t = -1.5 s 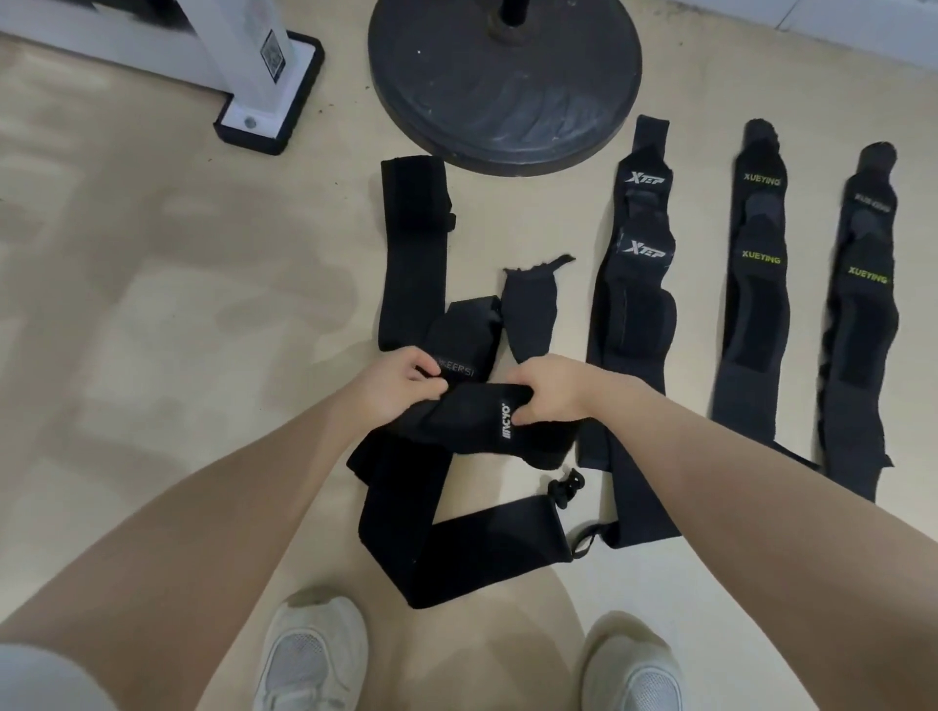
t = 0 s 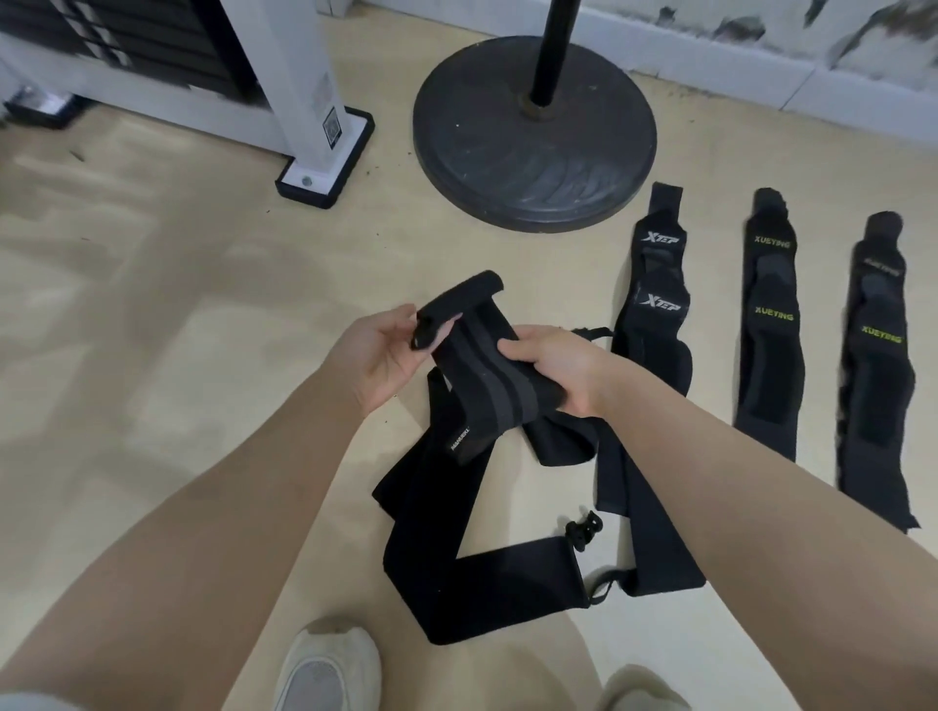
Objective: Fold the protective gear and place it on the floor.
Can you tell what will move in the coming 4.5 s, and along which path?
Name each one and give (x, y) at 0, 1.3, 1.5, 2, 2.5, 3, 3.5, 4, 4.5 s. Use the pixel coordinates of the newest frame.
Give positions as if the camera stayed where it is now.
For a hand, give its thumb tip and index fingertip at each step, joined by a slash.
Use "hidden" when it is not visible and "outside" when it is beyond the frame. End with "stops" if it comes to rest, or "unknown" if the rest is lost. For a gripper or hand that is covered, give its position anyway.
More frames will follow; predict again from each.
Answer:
black Manueklear wrist wrap with grey stripes: (481, 367) (472, 312) (433, 396) (444, 420) (448, 426) (420, 415) (409, 442) (427, 449) (432, 445)
black MCYO wrist wrap: (560, 432) (541, 359) (541, 359) (541, 359) (541, 359) (562, 370) (576, 383) stops
left hand: (426, 326)/(441, 303) (391, 296)/(403, 303) (370, 335)/(392, 323) (439, 349)/(437, 369) (448, 394)/(467, 368) (401, 356)/(406, 322) (399, 383)/(405, 357) (425, 392)/(441, 377) (430, 383)/(447, 375)
right hand: (493, 344)/(474, 350) (521, 340)/(497, 315) (493, 432)/(464, 432) (488, 416)/(477, 406) (483, 353)/(468, 342) (532, 394)/(506, 367) (496, 381)/(503, 378) (503, 415)/(491, 400) (492, 395)/(485, 370)

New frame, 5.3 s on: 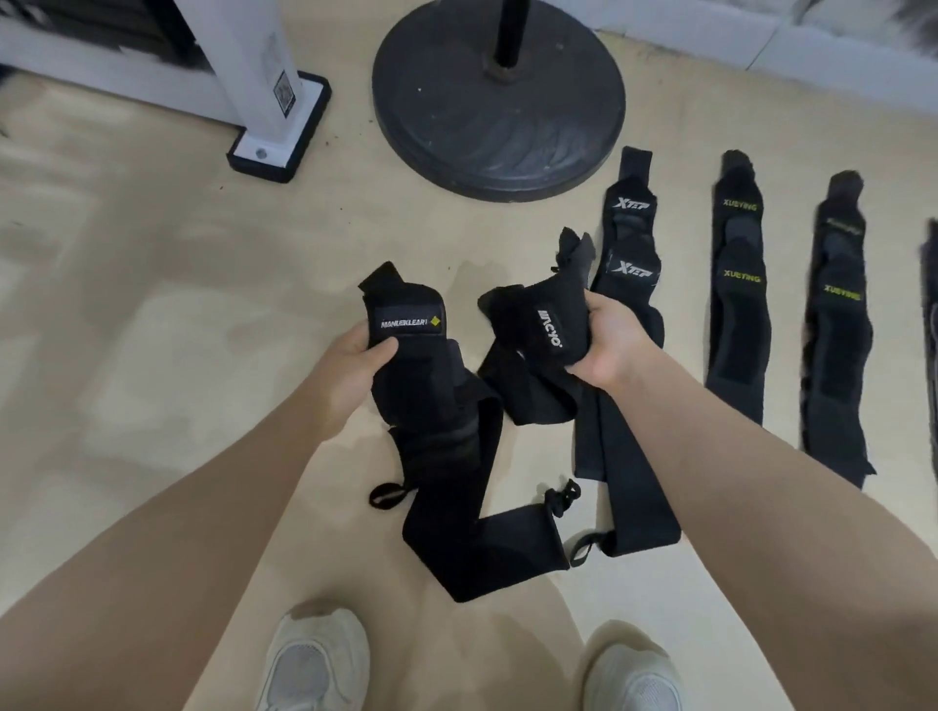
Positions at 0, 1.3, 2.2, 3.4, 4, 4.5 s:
black Manueklear wrist wrap with grey stripes: (422, 393) (440, 394) (436, 406) (343, 481) stops
black Bokeersi wrist wrap: (447, 520) (467, 488) (465, 485) (478, 455) (445, 372) (424, 363)
black MCYO wrist wrap: (539, 325) (526, 330) (514, 351) (505, 317) (549, 275) (517, 222)
left hand: (394, 337)/(415, 318) (406, 344)/(416, 327) (401, 343)/(399, 312) (500, 319)/(463, 311) (420, 348)/(380, 348) (378, 331)/(362, 322)
right hand: (565, 290)/(538, 292) (547, 319)/(531, 315) (560, 350)/(553, 335) (484, 309)/(483, 304) (559, 274)/(544, 279) (544, 236)/(530, 229)

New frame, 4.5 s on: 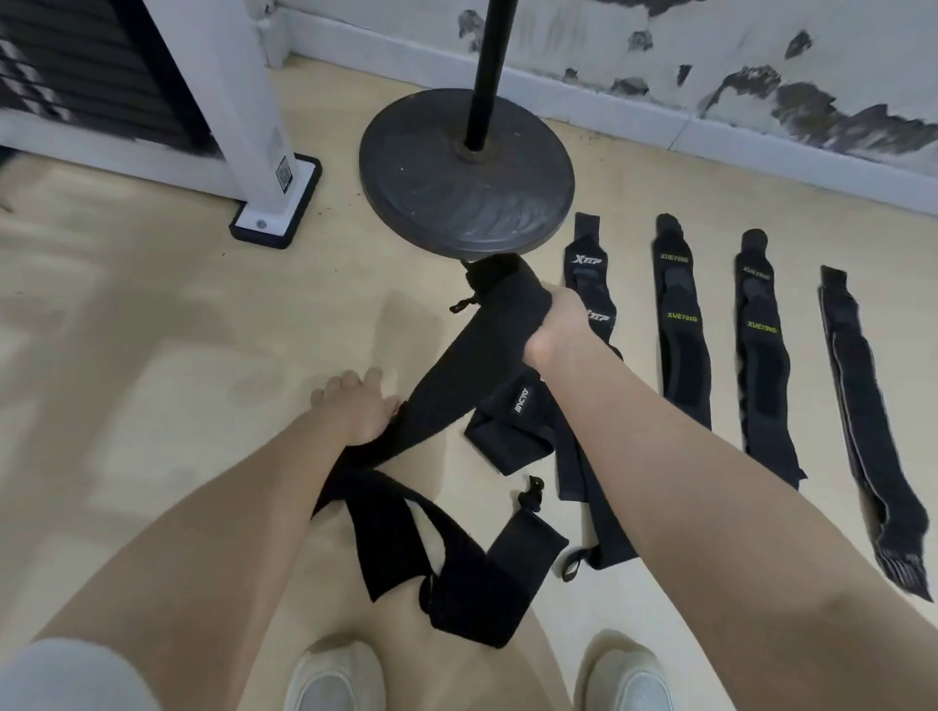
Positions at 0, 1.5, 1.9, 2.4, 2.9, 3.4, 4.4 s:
black Bokeersi wrist wrap: (440, 403) (453, 513) (440, 503) (375, 478) stops
black MCYO wrist wrap: (506, 286) (422, 332) (438, 326) (449, 362) (438, 379) (438, 316) (577, 84)
black MCYO wrist wrap: (516, 422) (516, 422) (516, 422) (516, 422) (509, 412) (514, 374) (711, 282)
left hand: (386, 378)/(368, 371) (427, 338)/(429, 346) (428, 412)/(409, 368) (325, 404)/(323, 354) (460, 365)/(443, 375) (417, 275)/(434, 268) outside
right hand: (528, 296)/(518, 293) (437, 324)/(420, 325) (461, 324)/(442, 310) (466, 353)/(451, 349) (523, 368)/(522, 368) (522, 336)/(500, 316) (636, 146)/(645, 180)

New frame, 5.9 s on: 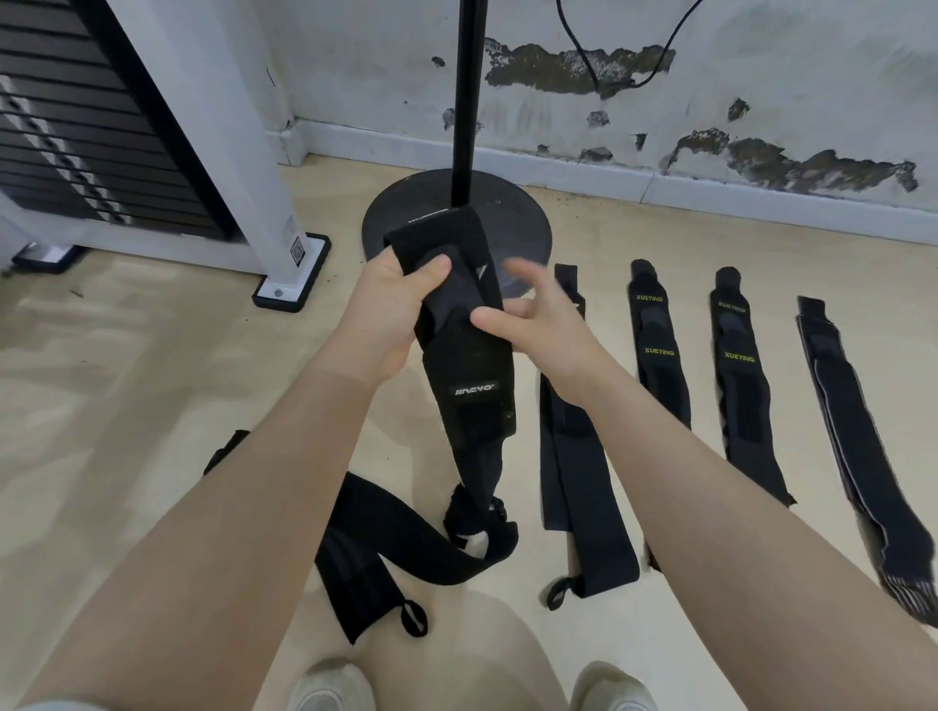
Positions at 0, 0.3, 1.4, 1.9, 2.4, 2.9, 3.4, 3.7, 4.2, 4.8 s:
black Bokeersi wrist wrap: (374, 516) (374, 516) (374, 516) (374, 516) (374, 516) (374, 516) (374, 516) (374, 516) (340, 517) (303, 514)
black MCYO wrist wrap: (447, 257) (468, 261) (458, 321) (458, 333) (461, 337) (460, 342) (458, 310) (462, 314) (460, 327) (460, 327)
black MCYO wrist wrap: (475, 396) (481, 389) (456, 412) (463, 423) (468, 431) (464, 433) (472, 403) (467, 416) (456, 450) (452, 450)
left hand: (445, 255)/(451, 228) (456, 247)/(453, 213) (437, 362)/(424, 362) (470, 440)/(455, 433) (465, 398)/(465, 402) (455, 433)/(455, 430) (467, 437)/(466, 438) (462, 477)/(452, 461) (421, 567)/(411, 535) (331, 569)/(352, 569)
right hand: (470, 314)/(488, 271) (470, 303)/(462, 285) (504, 330)/(517, 332) (494, 454)/(485, 473) (466, 504)/(466, 525) (482, 407)/(476, 418) (492, 351)/(499, 341) (480, 403)/(500, 358) (454, 432)/(460, 387) (425, 546)/(415, 526)

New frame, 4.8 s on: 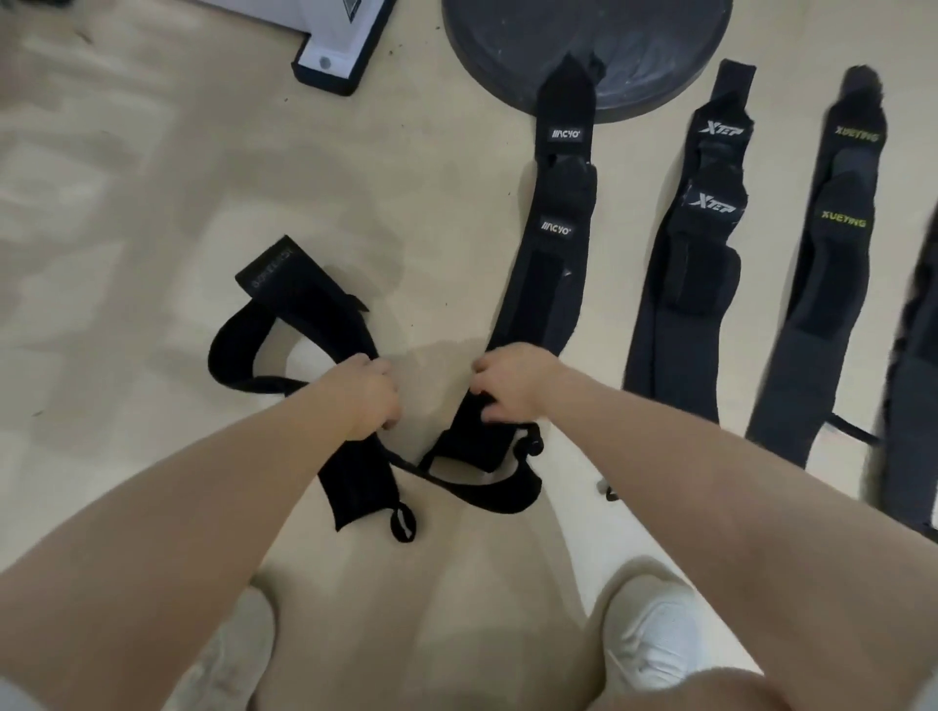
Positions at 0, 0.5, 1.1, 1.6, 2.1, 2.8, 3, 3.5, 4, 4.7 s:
black Manueklear wrist wrap with grey stripes: (256, 381) (256, 381) (256, 381) (327, 358) (329, 418) (358, 365) (359, 372) (353, 349) (352, 307) (338, 283)
black Bokeersi wrist wrap: (344, 352) (312, 408) (342, 453) (275, 476) (366, 454) (393, 475) (391, 480) (368, 465) (363, 469) (345, 451)
black MCYO wrist wrap: (535, 308) (476, 340) (451, 281) stops
left hand: (372, 415)/(395, 417) (344, 457)/(365, 457) (276, 360)/(254, 298) (309, 351)/(343, 324) (448, 325)/(443, 291) (342, 251)/(335, 237) (356, 283)/(374, 248) (352, 273)/(370, 218) (331, 233)/(335, 142) (335, 255)/(360, 217)
right hand: (477, 411)/(469, 386) (427, 393)/(443, 355) (417, 411)/(435, 401) (386, 348)/(364, 387) (427, 334)/(422, 305) (481, 362)/(470, 327) (472, 343)/(464, 322) (417, 319)/(411, 287) (399, 363)/(394, 360) (353, 319)/(356, 325)

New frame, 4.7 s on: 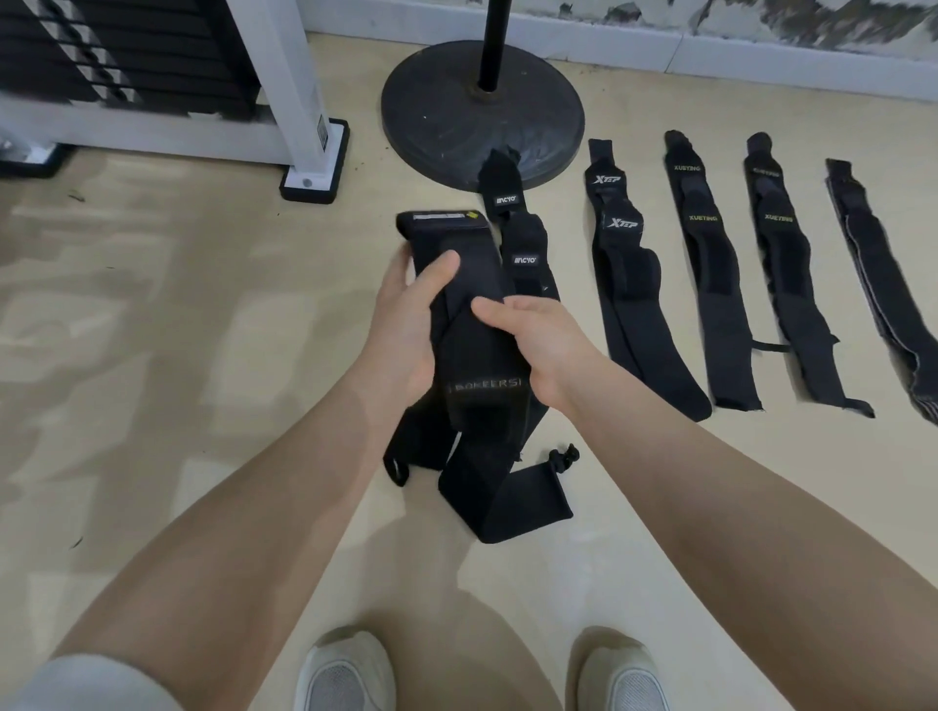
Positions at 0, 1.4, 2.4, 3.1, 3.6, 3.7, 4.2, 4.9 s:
black Manueklear wrist wrap with grey stripes: (437, 293) (362, 275) (415, 299) hidden hidden hidden hidden hidden
black Bokeersi wrist wrap: (488, 396) (433, 348) (383, 269) (376, 317) stops
black MCYO wrist wrap: (531, 276) (531, 276) (531, 276) (491, 290) (527, 327) (532, 333) (540, 329) (539, 341)
black Xtep wrist wrap pair: (630, 276) (630, 276) (630, 276) (630, 276) (630, 276) (630, 276) (630, 276) (648, 288)
left hand: (457, 258)/(452, 241) (405, 271)/(411, 262) (384, 332)/(377, 317) (366, 400)/(336, 389) (498, 412)/(512, 390) (510, 419)/(521, 392) (525, 377)/(530, 376) (628, 391)/(628, 391)
right hand: (470, 303)/(466, 312) (420, 298)/(403, 316) (408, 336)/(412, 325) (437, 385)/(466, 365) (525, 394)/(526, 373) (548, 396)/(569, 376) (566, 368)/(567, 355) (667, 420)/(643, 411)

